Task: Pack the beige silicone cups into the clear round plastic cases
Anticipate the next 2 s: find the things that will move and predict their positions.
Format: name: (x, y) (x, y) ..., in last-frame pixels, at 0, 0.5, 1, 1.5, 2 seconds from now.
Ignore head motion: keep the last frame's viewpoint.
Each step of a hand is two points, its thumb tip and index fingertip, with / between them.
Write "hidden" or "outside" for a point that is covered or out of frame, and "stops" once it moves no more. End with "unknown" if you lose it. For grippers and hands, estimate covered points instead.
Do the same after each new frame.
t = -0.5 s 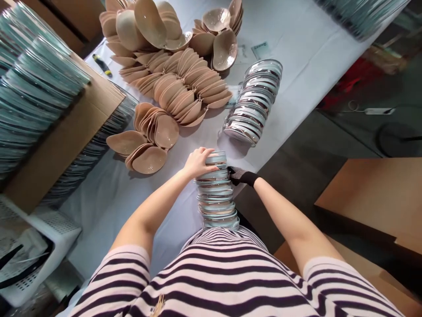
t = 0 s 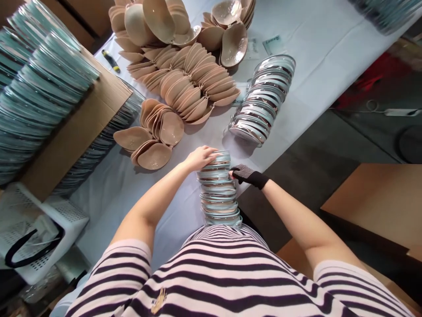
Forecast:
left hand: (215, 157)/(218, 151) (217, 156)/(221, 145) (219, 164)/(220, 149) (220, 173)/(223, 151) (221, 170)/(223, 149)
right hand: (228, 173)/(231, 179) (204, 172)/(206, 173) (231, 188)/(231, 188) (229, 188)/(236, 195) (207, 180)/(208, 181)

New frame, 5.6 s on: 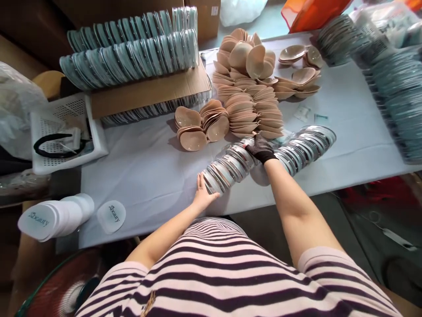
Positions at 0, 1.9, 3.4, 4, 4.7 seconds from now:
stack of filled clear plastic cases: (229, 167) (219, 168) (217, 173) (233, 169) (233, 169)
stack of filled clear plastic cases: (304, 149) (304, 149) (306, 155) (299, 161) (301, 184)
left hand: (218, 196)/(202, 173) (196, 149)/(210, 150) (209, 183)/(209, 195) (287, 179)/(278, 180) (314, 150)/(307, 154)
right hand: (242, 146)/(245, 138) (241, 171)/(232, 163) (304, 160)/(294, 158) (307, 135)/(304, 135) (316, 155)/(308, 154)

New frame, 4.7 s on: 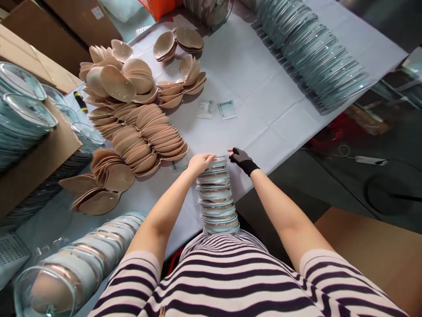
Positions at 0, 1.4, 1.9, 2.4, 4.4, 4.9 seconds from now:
left hand: (215, 155)/(216, 157) (213, 158)/(216, 156) (214, 161)/(215, 156) (219, 158)/(218, 156) (212, 161)/(210, 148) (213, 162)/(214, 151)

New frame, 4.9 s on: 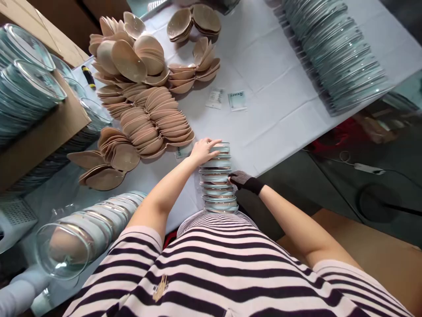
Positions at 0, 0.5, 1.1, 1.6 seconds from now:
right hand: (226, 178)/(228, 183) (218, 173)/(218, 173) (233, 192)/(236, 195) unknown

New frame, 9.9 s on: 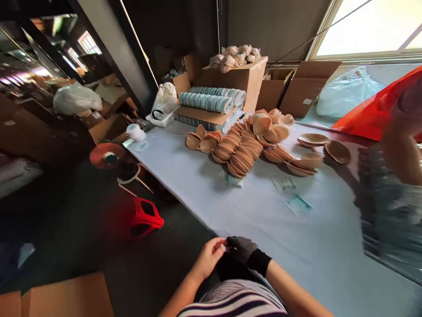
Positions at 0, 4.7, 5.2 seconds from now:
left hand: (226, 244)/(226, 237) (201, 158)/(202, 159) (233, 142)/(238, 139)

